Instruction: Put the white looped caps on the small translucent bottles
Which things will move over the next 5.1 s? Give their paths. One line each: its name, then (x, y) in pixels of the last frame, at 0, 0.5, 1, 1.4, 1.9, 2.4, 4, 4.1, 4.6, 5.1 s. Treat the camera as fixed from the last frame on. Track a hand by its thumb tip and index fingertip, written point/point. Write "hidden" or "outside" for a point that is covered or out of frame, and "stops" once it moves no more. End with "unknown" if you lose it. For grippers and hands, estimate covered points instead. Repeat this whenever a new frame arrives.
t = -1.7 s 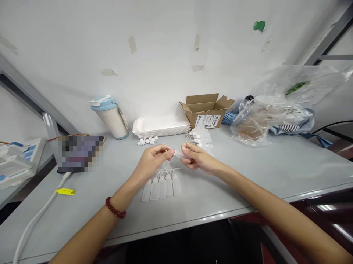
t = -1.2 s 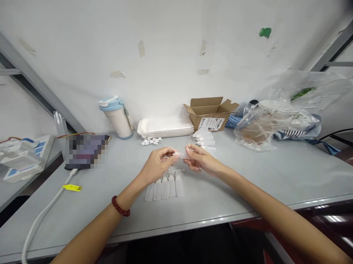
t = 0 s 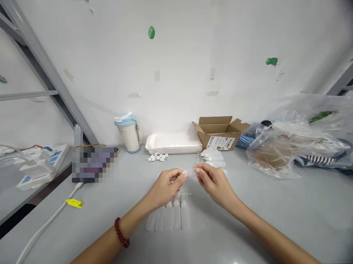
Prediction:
small translucent bottle: (191, 173) (194, 175) (193, 178) (205, 162) (214, 156) (217, 164) hidden hidden hidden hidden
white looped cap: (185, 174) (187, 177) (187, 180) (197, 162) (205, 157) (208, 164) hidden hidden hidden hidden
left hand: (189, 173)/(184, 185) (190, 176)/(183, 190) (190, 175)/(188, 193) (164, 162)/(163, 169) (150, 162)/(152, 160) (154, 164)/(152, 162) (157, 166)/(153, 168) (157, 166)/(154, 168) (161, 168)/(158, 169) (168, 167)/(164, 169)
right hand: (196, 168)/(193, 176) (194, 166)/(204, 179) (195, 166)/(206, 180) (207, 154)/(213, 168) (220, 159)/(218, 161) (221, 168)/(222, 167) (218, 195)/(223, 197) (217, 215)/(222, 215) outside unknown

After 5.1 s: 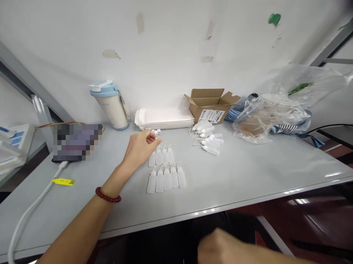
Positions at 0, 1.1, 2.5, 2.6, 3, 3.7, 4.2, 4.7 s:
small translucent bottle: (181, 177) (177, 145) (183, 146) (183, 146) (186, 146) stops
white looped cap: hidden (169, 139) (175, 146) (175, 146) (178, 146) stops
left hand: (162, 140)/(158, 142) (171, 139)/(170, 136) (179, 142)/(178, 150) (179, 143)/(179, 151) (181, 147)/(182, 147) (184, 148)/(182, 150) (181, 151)/(181, 150) (180, 148)/(181, 151)

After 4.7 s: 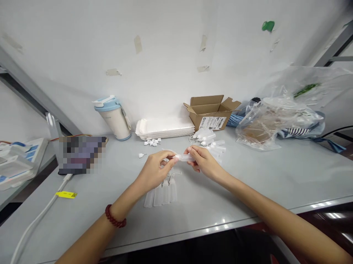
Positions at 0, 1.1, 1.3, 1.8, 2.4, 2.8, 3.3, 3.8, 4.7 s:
small translucent bottle: (186, 158) (182, 155) (182, 155) (182, 156) (198, 138) (212, 136) (211, 137) hidden hidden
small translucent bottle: (170, 166) (170, 166) (170, 166) (170, 166) (170, 166) (170, 166) (170, 166) (170, 166) (178, 158)
white looped cap: (178, 157) (175, 156) (175, 155) (176, 156) (190, 139) (204, 137) (203, 138) hidden hidden
white looped cap: (141, 155) (141, 155) (141, 155) (141, 155) (141, 155) (141, 154) (141, 155) (152, 151) (165, 150)
left hand: (178, 158)/(180, 161) (176, 153)/(176, 165) (176, 157)/(176, 164) (176, 155)/(174, 166) (154, 146)/(159, 145) (140, 155)/(143, 153) (141, 156)/(144, 156) (154, 153)/(153, 153) (168, 150)/(166, 149)
right hand: (187, 148)/(187, 157) (185, 154)/(182, 156) (185, 153)/(184, 158) (185, 152)/(186, 160) (201, 137)/(201, 142) (218, 140)/(215, 139) (216, 141)/(218, 137) (210, 135)/(212, 132) (181, 164)/(177, 166)

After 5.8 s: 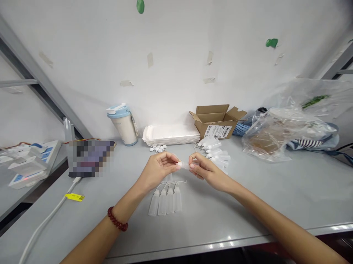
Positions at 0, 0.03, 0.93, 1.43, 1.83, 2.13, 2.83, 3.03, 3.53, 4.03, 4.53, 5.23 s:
small translucent bottle: (186, 166) (187, 165) (187, 165) (188, 166) (188, 164) (188, 162) (189, 164) (190, 165) (204, 146) (210, 144) (211, 143) hidden
white looped cap: (179, 164) (180, 164) (180, 165) (181, 166) (182, 165) (180, 163) (181, 164) (183, 165) (195, 146) (201, 144) (202, 143) hidden
left hand: (183, 167)/(178, 161) (183, 166)/(178, 161) (184, 162)/(181, 173) (184, 164)/(181, 176) (187, 167)/(184, 171) (182, 159)/(181, 173) (182, 158)/(181, 173) (185, 164)/(180, 175) (158, 150)/(162, 150) (158, 153)/(164, 150) (160, 155)/(164, 153) (167, 151)/(161, 148)
right hand: (190, 163)/(191, 167) (190, 163)/(191, 167) (191, 160)/(192, 165) (192, 158)/(195, 165) (190, 161)/(192, 161) (189, 164)/(188, 162) (189, 166)/(190, 169) (190, 165)/(191, 171) (204, 148)/(202, 152) (217, 144)/(211, 144) (217, 148)/(214, 146) (182, 183)/(176, 178)

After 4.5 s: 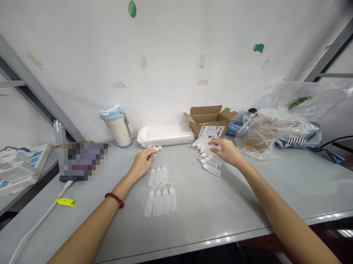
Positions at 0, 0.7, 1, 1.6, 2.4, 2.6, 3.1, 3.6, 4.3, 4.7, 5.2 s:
small translucent bottle: (173, 199) (173, 199) (174, 199) (180, 170) (181, 168) (180, 168) (180, 170) (182, 168) (183, 167) (183, 167) (181, 164)
white looped cap: (154, 154) (158, 151) (163, 154) (172, 161) (176, 166) (175, 166) (175, 170) (175, 166) (178, 165) (178, 166) (173, 164)
left hand: (155, 156)/(159, 154) (161, 152)/(155, 149) (166, 155)/(163, 153) (173, 163)/(172, 160) (175, 163)/(175, 165) (176, 162)/(176, 167) (177, 167)/(176, 172) (177, 162)/(176, 172) (177, 163)/(176, 174) (177, 164)/(177, 173) (176, 164)/(173, 168)
right hand: (211, 148)/(207, 146) (176, 184)/(171, 179) (173, 204)/(169, 206) (183, 176)/(176, 177) (184, 170)/(186, 172) (186, 171)/(186, 172) (187, 173)/(188, 174) (182, 168)/(193, 168) (183, 165)/(193, 166) (182, 165)/(192, 167) (185, 163)/(181, 163)

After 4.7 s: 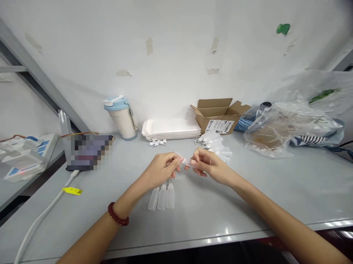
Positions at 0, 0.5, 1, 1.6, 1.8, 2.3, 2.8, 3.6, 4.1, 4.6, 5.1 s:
small translucent bottle: (189, 162) (187, 158) (188, 159) (185, 163) (186, 162) (188, 161) (197, 150) (217, 150) stops
white looped cap: (183, 161) (178, 158) (180, 159) (177, 164) (178, 164) (180, 162) (188, 150) (209, 150) stops
left hand: (184, 158)/(183, 168) (183, 159)/(179, 162) (184, 158)/(180, 168) (179, 156)/(176, 170) (180, 157)/(174, 172) (181, 157)/(175, 170) (172, 149)/(173, 155) (156, 148)/(163, 145) (157, 148)/(163, 144) (158, 148)/(164, 145) (160, 148)/(163, 146)
right hand: (190, 160)/(200, 163) (192, 158)/(188, 158) (193, 158)/(190, 161) (191, 161)/(190, 162) (191, 159)/(191, 163) (192, 155)/(195, 162) (204, 145)/(206, 150) (214, 145)/(219, 147) (219, 152)/(224, 152) (219, 156)/(223, 150) (178, 176)/(171, 166)

